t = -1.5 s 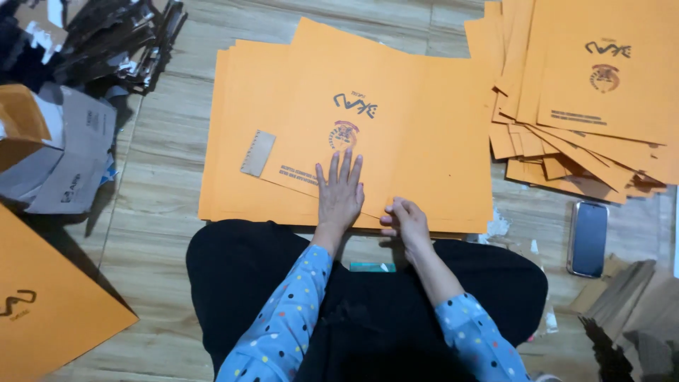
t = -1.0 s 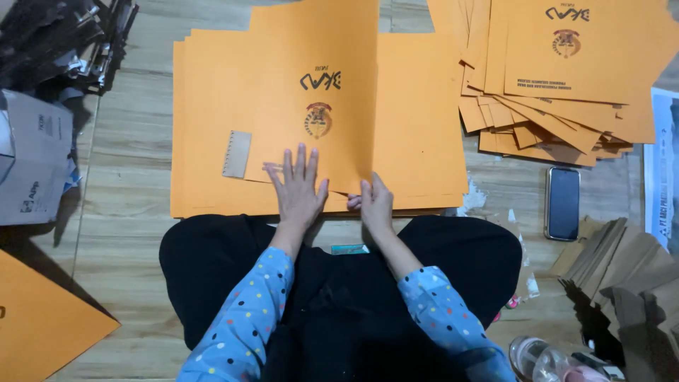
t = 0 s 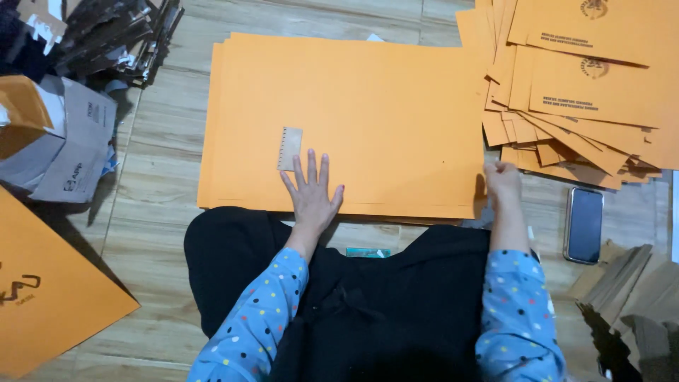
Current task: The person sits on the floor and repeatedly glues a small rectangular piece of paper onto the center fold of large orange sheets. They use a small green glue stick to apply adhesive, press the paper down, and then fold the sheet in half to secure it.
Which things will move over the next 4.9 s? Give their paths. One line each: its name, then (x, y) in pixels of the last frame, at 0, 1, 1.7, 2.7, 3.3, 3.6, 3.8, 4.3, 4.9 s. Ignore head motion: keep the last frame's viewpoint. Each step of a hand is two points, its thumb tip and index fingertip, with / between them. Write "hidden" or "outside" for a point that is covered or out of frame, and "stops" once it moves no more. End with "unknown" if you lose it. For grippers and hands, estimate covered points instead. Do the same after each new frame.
small perforated brown paper piece: (290, 149) (290, 149) (290, 149) (175, 165) (171, 173) stops
large orange printed sheets: (355, 124) (354, 124) (358, 122) (368, 127) (404, 77) (384, 18) (390, 57) (392, 28) (383, 30)
left hand: (343, 189)/(326, 157) (360, 213)/(362, 198) (360, 204)/(356, 191) (185, 165)/(166, 161) (224, 86)/(196, 70) (188, 50)/(151, 14) (216, 80)/(187, 53) (226, 90)/(210, 67) (245, 116)/(236, 98)
right hand: (490, 166)/(499, 166) (477, 180)/(483, 185) (477, 164)/(481, 165) (471, 159)/(481, 146) (524, 159)/(540, 137) (551, 126)/(573, 96) (523, 124)/(542, 112) (505, 115)/(517, 100) (520, 116)/(540, 122)

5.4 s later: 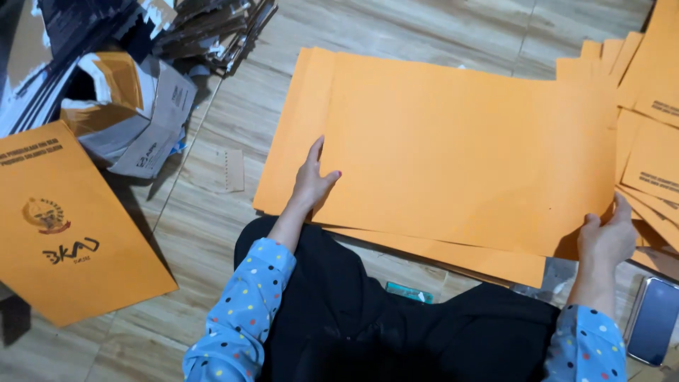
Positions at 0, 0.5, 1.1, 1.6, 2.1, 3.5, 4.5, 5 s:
small perforated brown paper piece: (234, 170) (234, 170) (234, 170) (234, 170) hidden (338, 202) stops
large orange printed sheets: (462, 157) (471, 159) (430, 145) (429, 143) (425, 144) (420, 145) (414, 143) (414, 144)
left hand: (338, 173)/(322, 139) (344, 174)/(328, 139) (359, 164)/(359, 140) (375, 187)/(379, 175) (249, 188)/(256, 142) (333, 226)/(340, 186) (341, 226)/(344, 190) (339, 227)/(343, 190)
right hand: (595, 217)/(617, 199) (605, 198)/(611, 187) (383, 188)/(386, 176) (431, 184)/(463, 149) (429, 192)/(468, 152) (419, 188)/(461, 150) (409, 187)/(450, 151) (410, 185)/(451, 150)

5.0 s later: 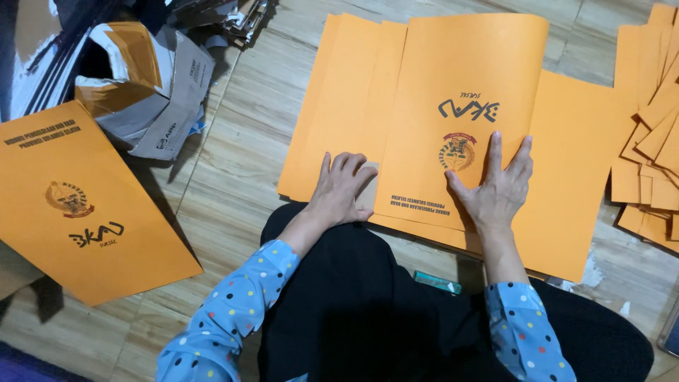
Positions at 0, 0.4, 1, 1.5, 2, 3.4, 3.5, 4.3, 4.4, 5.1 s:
left hand: (368, 213)/(374, 174) (368, 213)/(375, 173) (369, 214)/(375, 175) (370, 203)/(370, 190) (377, 212)/(372, 207) (354, 214)/(366, 183) (355, 214)/(366, 183) (360, 189)/(368, 188) (360, 191)/(366, 189) (374, 213)/(367, 184)

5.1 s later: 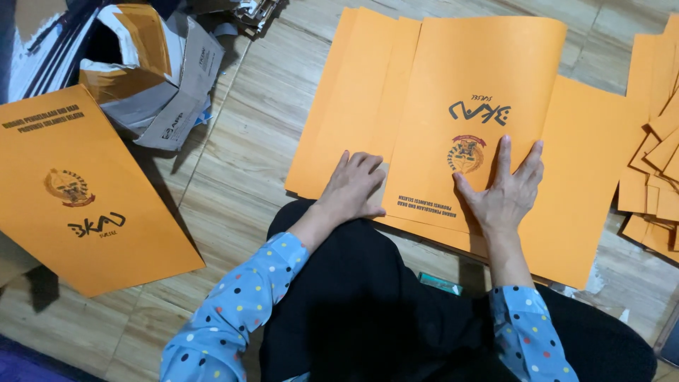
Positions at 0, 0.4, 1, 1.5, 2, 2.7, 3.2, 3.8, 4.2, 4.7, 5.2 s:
left hand: (383, 213)/(377, 183) (379, 213)/(377, 183) (377, 214)/(379, 181) (378, 214)/(380, 181) (365, 194)/(371, 189) (366, 194)/(375, 186) (366, 203)/(377, 186) (376, 214)/(379, 183) stops

